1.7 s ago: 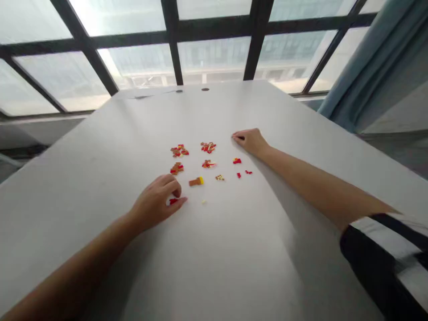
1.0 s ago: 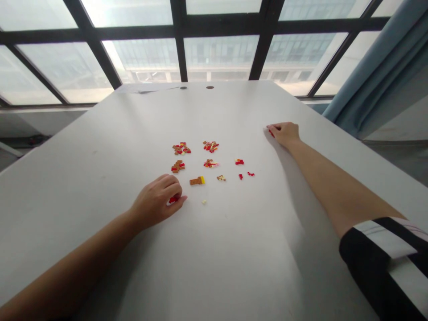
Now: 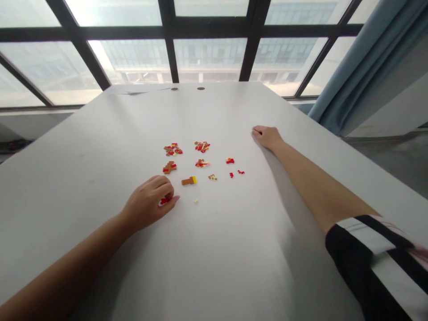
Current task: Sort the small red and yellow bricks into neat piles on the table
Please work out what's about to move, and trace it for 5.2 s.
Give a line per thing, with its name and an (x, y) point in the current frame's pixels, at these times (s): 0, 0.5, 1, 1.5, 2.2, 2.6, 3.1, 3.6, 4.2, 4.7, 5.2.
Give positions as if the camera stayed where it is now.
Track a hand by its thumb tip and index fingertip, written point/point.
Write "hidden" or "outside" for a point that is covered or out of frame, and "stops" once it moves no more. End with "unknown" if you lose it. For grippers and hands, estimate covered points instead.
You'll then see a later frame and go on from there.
small clump of red bricks: (230, 160) (230, 160) (249, 156) (271, 150) stops
tiny row of red bricks: (241, 172) (241, 172) (241, 172) (241, 172) hidden hidden (281, 163) stops
pile of red, tan and cream bricks: (202, 146) (202, 146) (202, 146) (202, 146) (202, 146) (202, 146) (202, 146) (202, 146) (200, 144) (229, 134) (242, 133)
right hand: (253, 132)/(250, 132) (258, 124)/(252, 123) (227, 161)/(222, 162) (267, 151)/(261, 153) (241, 169)/(233, 167) (259, 172)/(250, 174) (282, 163)/(275, 163) (250, 153)/(242, 150) (193, 147)/(186, 147) (224, 131)/(219, 134) (237, 128)/(235, 131)

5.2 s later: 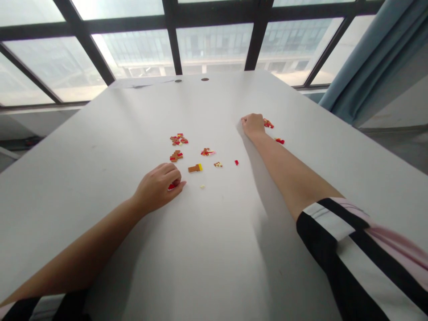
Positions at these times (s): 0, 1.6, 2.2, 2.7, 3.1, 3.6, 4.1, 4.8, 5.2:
tiny cluster of red bricks: (236, 162) hidden (255, 141) stops
small pile of red, tan and pink bricks: (207, 152) (207, 152) (207, 152) (207, 152) (207, 152) (208, 151) (214, 149) stops

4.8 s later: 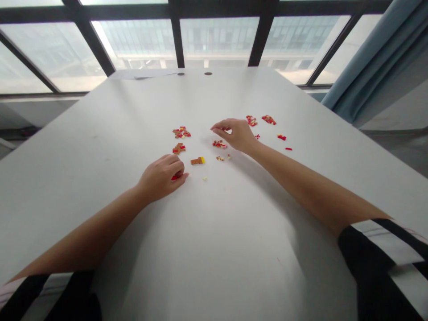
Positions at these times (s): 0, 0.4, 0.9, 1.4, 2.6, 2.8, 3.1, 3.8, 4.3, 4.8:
small pile of red, tan and pink bricks: (219, 144) (219, 143) (258, 149) (267, 151) stops
tiny tan and cream bricks: (220, 159) (220, 159) (220, 159) (220, 159) (259, 165) (280, 165) (289, 166) (295, 166) (294, 168) hidden
right hand: (213, 131)/(209, 132) (214, 146)/(210, 148) (253, 149)/(248, 152) (262, 145)/(256, 146) (261, 167)/(253, 169) (281, 168)/(271, 169) (289, 168)/(280, 168) (308, 176)/(299, 166) (298, 167)/(292, 160) (266, 165)/(260, 165)

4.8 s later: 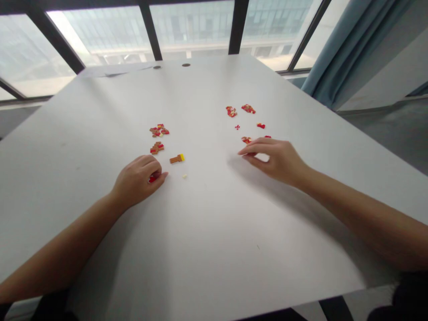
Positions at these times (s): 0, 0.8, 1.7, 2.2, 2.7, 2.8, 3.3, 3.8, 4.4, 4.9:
tiny pale yellow bricks: (185, 177) (238, 162) (255, 157) stops
group of brown and yellow bricks: (177, 159) (177, 159) (177, 159) (177, 159) (177, 159) (177, 159) (175, 161) (214, 145) (224, 146) (223, 143)
right hand: (244, 156)/(239, 157) (240, 164)/(232, 166) (277, 147)/(273, 147) (268, 156)/(264, 157) (274, 141)/(270, 143) (264, 138)/(259, 139) (174, 163)/(166, 163) (216, 146)/(206, 146) (221, 143)/(214, 140) (228, 148)/(220, 142)

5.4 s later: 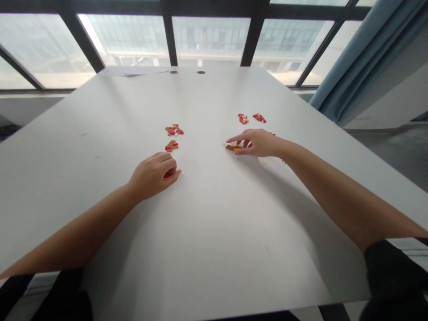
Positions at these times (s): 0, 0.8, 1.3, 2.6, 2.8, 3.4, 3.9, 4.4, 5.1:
compact pile of brown and red bricks: (171, 145) (171, 145) (171, 145) (171, 145) (171, 145) (171, 145) (171, 145) (170, 145) (194, 143)
right hand: (235, 153)/(227, 144) (248, 137)/(241, 137) (244, 143)/(237, 144) (243, 145)/(238, 144) (240, 144)/(237, 144) (245, 145)/(241, 145) (235, 149)/(229, 147) (169, 152)/(160, 151) (188, 142)/(185, 147)

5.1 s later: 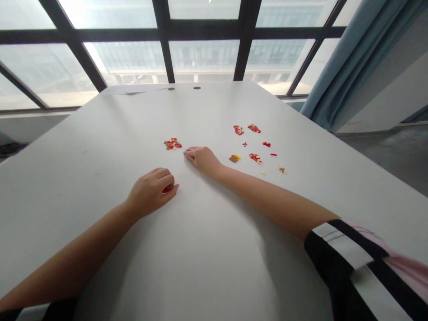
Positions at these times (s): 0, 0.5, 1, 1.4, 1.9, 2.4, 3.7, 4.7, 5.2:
compact pile of brown and red bricks: (192, 156) (209, 145) (216, 143) (221, 142) (220, 142) (229, 144) stops
large pile of brown and red bricks: (173, 144) (173, 144) (173, 144) (173, 144) (173, 144) (173, 144) (173, 144) (212, 129) (217, 129)
right hand: (186, 156)/(184, 161) (205, 144)/(202, 144) unknown

